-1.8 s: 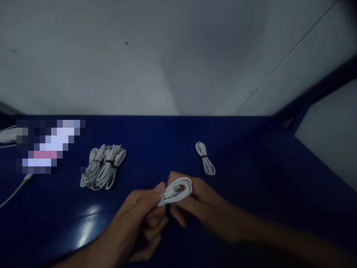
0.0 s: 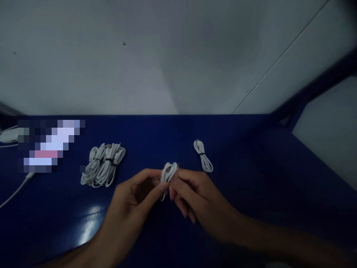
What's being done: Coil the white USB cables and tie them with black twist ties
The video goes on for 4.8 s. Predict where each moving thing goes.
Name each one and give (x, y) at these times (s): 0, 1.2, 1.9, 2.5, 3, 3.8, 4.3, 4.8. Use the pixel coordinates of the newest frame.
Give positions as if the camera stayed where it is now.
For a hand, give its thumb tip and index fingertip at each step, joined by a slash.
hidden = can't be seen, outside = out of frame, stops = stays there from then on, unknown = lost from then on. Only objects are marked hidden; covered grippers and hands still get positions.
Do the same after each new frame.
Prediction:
coiled white USB cable: (168, 178) (169, 179) (165, 175) (166, 176) (165, 175) (160, 197) (165, 184) (165, 193)
left hand: (169, 186)/(172, 180) (169, 184)/(178, 184) (164, 182)/(169, 195) (160, 185)/(165, 188) (161, 184)/(166, 185) (163, 176)/(168, 163) (168, 188)/(172, 182) (168, 178)/(163, 161)
right hand: (170, 179)/(173, 201) (170, 191)/(178, 209) (172, 189)/(168, 210) (164, 181)/(160, 199) (165, 183)/(167, 200) (170, 196)/(173, 213) (172, 181)/(181, 198) (171, 190)/(180, 208)

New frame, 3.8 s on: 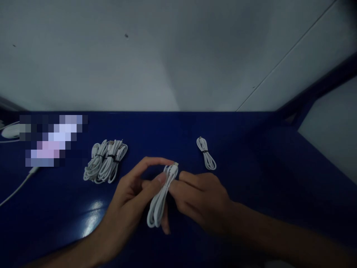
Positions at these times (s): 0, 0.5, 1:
coiled white USB cable: (163, 194) (168, 181) (168, 190)
left hand: (166, 173)/(171, 160) (171, 185)/(175, 179) (171, 175)/(166, 158)
right hand: (173, 193)/(176, 210) (175, 178)/(185, 195) (174, 187)/(184, 205)

